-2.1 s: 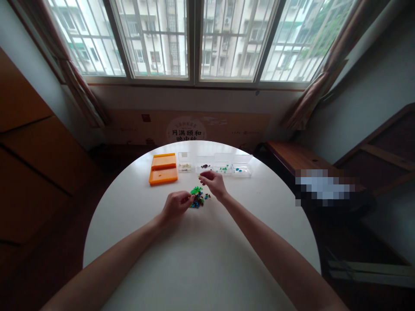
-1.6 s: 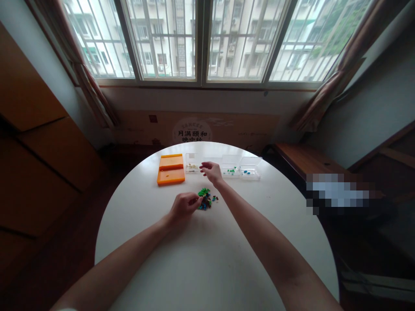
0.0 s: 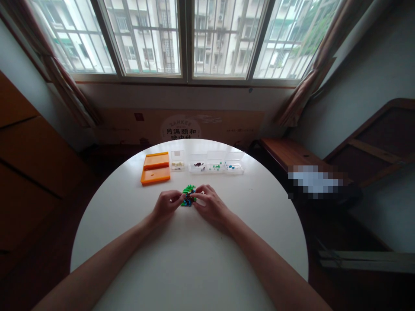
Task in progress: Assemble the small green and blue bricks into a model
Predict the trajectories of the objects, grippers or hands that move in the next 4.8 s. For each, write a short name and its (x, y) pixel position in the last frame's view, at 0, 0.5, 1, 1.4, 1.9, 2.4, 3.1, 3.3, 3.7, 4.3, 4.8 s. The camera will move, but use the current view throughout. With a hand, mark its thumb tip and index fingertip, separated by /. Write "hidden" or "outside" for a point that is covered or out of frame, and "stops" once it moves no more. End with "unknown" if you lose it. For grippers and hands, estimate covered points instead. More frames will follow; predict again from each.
left hand: (185, 196)/(182, 202) (185, 196)/(182, 203) (185, 197)/(182, 203) (189, 202)/(191, 193) (188, 204)/(191, 199) (187, 203)/(191, 198) (187, 202)/(189, 199) (188, 202)/(189, 200) (189, 203)/(188, 202) (189, 203)/(190, 200) (188, 203)/(191, 199)

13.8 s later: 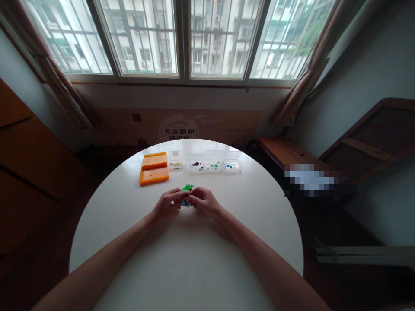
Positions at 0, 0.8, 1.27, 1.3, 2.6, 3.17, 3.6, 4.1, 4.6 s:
left hand: (185, 199)/(191, 194) (186, 201)/(187, 198) (187, 202)/(190, 199) (187, 202)/(190, 199) (186, 201)/(189, 198) (187, 202)/(190, 199) (189, 205)/(187, 201) stops

